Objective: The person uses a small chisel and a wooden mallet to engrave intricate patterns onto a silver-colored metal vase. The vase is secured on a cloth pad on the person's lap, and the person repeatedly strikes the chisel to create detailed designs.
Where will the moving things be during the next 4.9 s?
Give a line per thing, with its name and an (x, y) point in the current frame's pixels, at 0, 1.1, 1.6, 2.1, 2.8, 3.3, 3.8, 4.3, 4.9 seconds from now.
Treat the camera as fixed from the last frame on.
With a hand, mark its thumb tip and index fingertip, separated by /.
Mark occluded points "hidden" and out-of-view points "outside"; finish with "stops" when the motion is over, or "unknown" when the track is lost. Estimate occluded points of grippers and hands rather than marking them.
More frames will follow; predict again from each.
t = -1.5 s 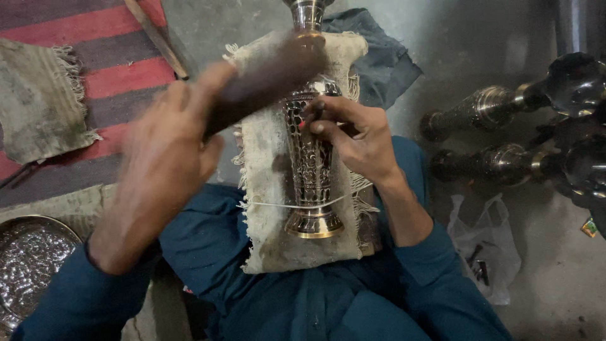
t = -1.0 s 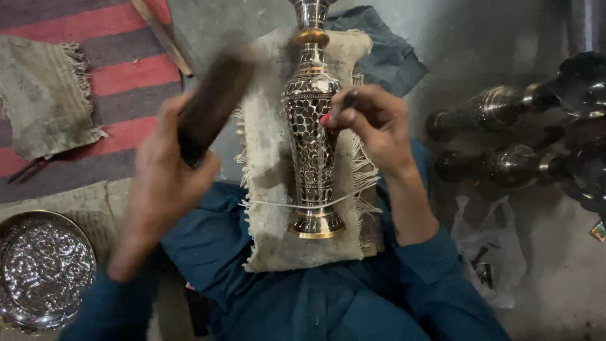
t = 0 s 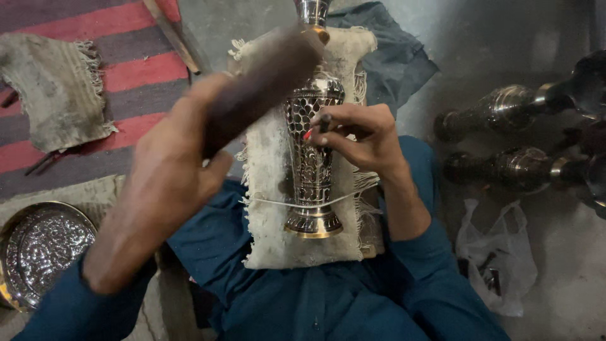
dark wooden mallet: (241, 99) (211, 117) (243, 103) (205, 111) (225, 84) (191, 133) (231, 111) (199, 48) (239, 72)
small metal chisel: (320, 126) (318, 131) (318, 129) (320, 129) (312, 119) (356, 115) (349, 128) (335, 136) (337, 124)
left hand: (227, 152)/(218, 80) (211, 111)/(237, 75) (227, 129)/(231, 72) (202, 104)/(234, 71) (219, 117)/(201, 44) (244, 160)/(217, 126) (215, 132)/(236, 84) (254, 71)/(325, 38) (256, 74)/(304, 34)
right hand: (317, 138)/(315, 119) (318, 140)/(314, 125) (320, 138)/(315, 120) (318, 139)/(313, 127) (315, 133)/(310, 115) (353, 118)/(354, 101) (343, 129)/(352, 115) (337, 131)/(344, 123) (337, 124)/(339, 116)

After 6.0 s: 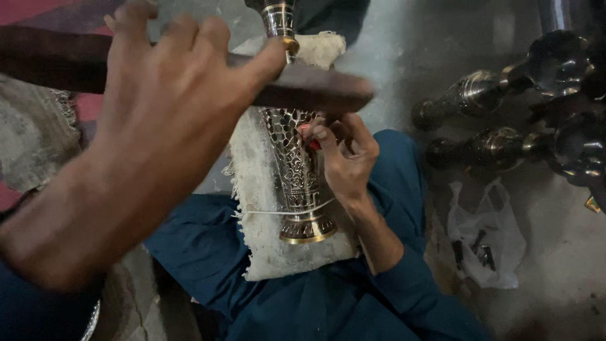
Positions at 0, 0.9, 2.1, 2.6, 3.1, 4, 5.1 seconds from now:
dark wooden mallet: (180, 72) (242, 69) (211, 211) (211, 211) (228, 202) (207, 101) (213, 94)
small metal chisel: (322, 124) (321, 124) (357, 112) (341, 109) (308, 107) (310, 101) (309, 101)
left hand: (223, 75)/(270, 40) (232, 83)/(276, 26) (306, 233)/(310, 209) (344, 240)/(348, 230) (237, 209)/(224, 170) (189, 124)/(202, 59) (195, 105)/(216, 59)
right hand: (318, 127)/(319, 117) (319, 130)/(318, 114) (359, 110)/(361, 99) (339, 110)/(340, 90) (306, 114)/(301, 89) (308, 107)/(305, 89) (310, 106)/(302, 87)

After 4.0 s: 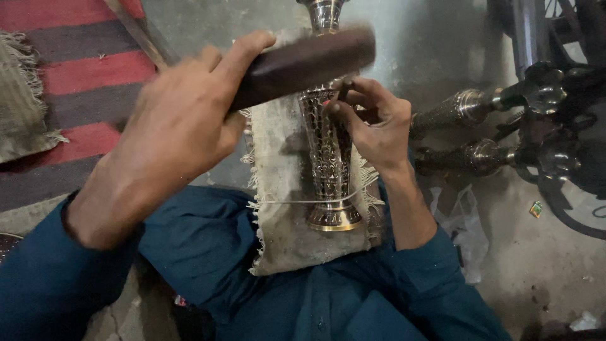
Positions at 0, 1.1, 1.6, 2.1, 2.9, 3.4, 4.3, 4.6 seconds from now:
dark wooden mallet: (260, 81) (261, 76) (217, 74) (266, 67) (217, 81) (252, 100) (263, 90) (221, 93)
left hand: (223, 105)/(257, 38) (228, 86)/(264, 42) (226, 76)/(263, 34) (234, 92)/(263, 27) (219, 81)/(256, 39) (254, 145)/(232, 95) (231, 104)/(271, 55) (225, 96)/(265, 50)

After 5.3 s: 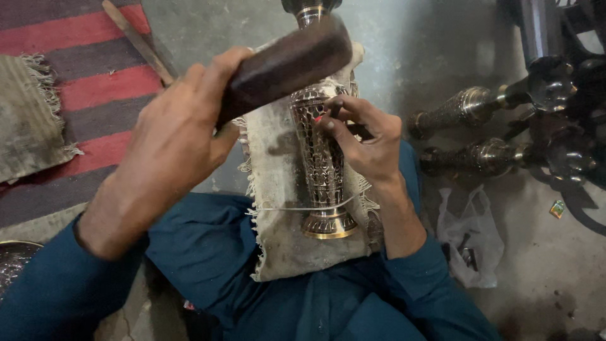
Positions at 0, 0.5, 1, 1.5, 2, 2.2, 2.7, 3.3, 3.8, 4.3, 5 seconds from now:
dark wooden mallet: (260, 81) (212, 93) (259, 84) (258, 80) (230, 120) (241, 108) (231, 117) (238, 111) (216, 112) (251, 92) (258, 89)
small metal chisel: (331, 113) (332, 112) (333, 106) (329, 105) (331, 119) (332, 118) (328, 125) (327, 123) (327, 125) (325, 121) (324, 112)
left hand: (223, 107)/(247, 61) (222, 92)/(251, 50) (227, 118)/(247, 52) (234, 99)/(257, 29) (265, 160)/(249, 126) (244, 162)/(231, 114) (228, 140)/(247, 71) (223, 120)/(242, 74) (218, 128)/(242, 77) (217, 115)/(239, 72) (231, 131)/(243, 55)
right hand: (328, 119)/(329, 100) (327, 120)/(327, 103) (331, 113)/(331, 93) (326, 117)/(326, 100) (328, 130)/(326, 110) (329, 126)/(326, 106) (320, 130)/(321, 113) (321, 131)/(323, 120) (323, 131)/(320, 118) (325, 131)/(322, 107) (323, 122)/(320, 103)

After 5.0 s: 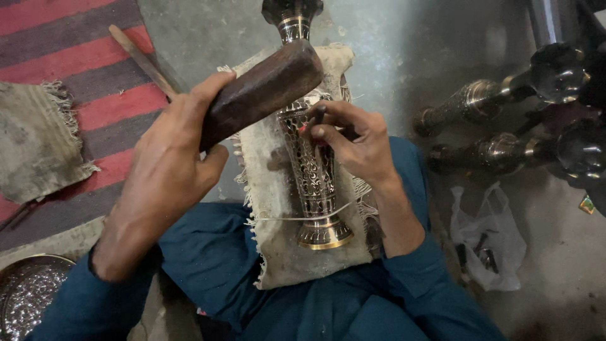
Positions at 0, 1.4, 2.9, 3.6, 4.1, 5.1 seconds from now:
dark wooden mallet: (241, 104) (241, 127) (220, 123) (211, 119) (259, 96) (262, 123)
small metal chisel: (315, 119) (327, 133) (322, 137) (323, 137) (320, 130) (330, 142)
left hand: (219, 146)/(221, 74) (238, 171)/(221, 126) (215, 127)/(238, 83) (217, 128)/(242, 82) (227, 129)/(251, 70) (234, 157)/(234, 108)
right hand: (315, 129)/(310, 111) (323, 141)/(322, 118) (319, 145)/(317, 126) (319, 144)/(314, 128) (319, 137)/(314, 120) (327, 149)/(328, 131)

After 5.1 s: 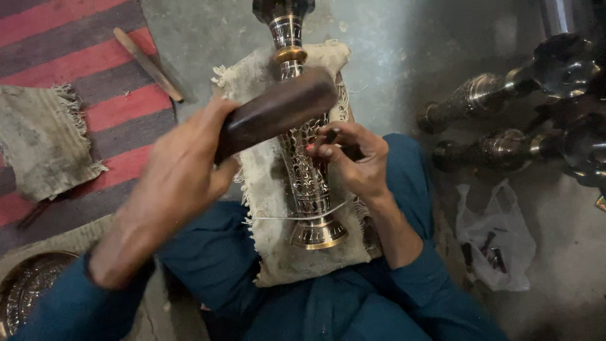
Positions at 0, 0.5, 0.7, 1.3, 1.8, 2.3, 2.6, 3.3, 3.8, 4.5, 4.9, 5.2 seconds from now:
dark wooden mallet: (256, 123) (208, 122) (200, 121) (207, 115) (256, 100) (244, 91) (188, 96) (215, 140) (252, 114) (216, 103) (259, 104) (204, 106)
small metal chisel: (327, 141) (326, 141) (326, 140) (326, 141) (324, 140) (324, 132) (317, 135) (337, 152) (334, 153) stops
left hand: (229, 158)/(228, 109) (217, 122)/(259, 80) (214, 118)/(255, 84) (217, 115)/(253, 83) (217, 118)/(254, 76) (216, 124)/(237, 58) (208, 103)/(246, 60) (257, 168)/(244, 145) (236, 146)/(263, 80) (240, 113)/(276, 80) (237, 119)/(273, 74) (229, 110)/(267, 76)
right hand: (323, 148)/(324, 130) (321, 146)/(322, 129) (321, 146)/(322, 131) (322, 149)/(320, 129) (322, 146)/(319, 129) (323, 140)/(321, 123) (319, 145)/(315, 128) (331, 157)/(335, 143) (330, 156)/(336, 139) (327, 155)/(332, 139) stops

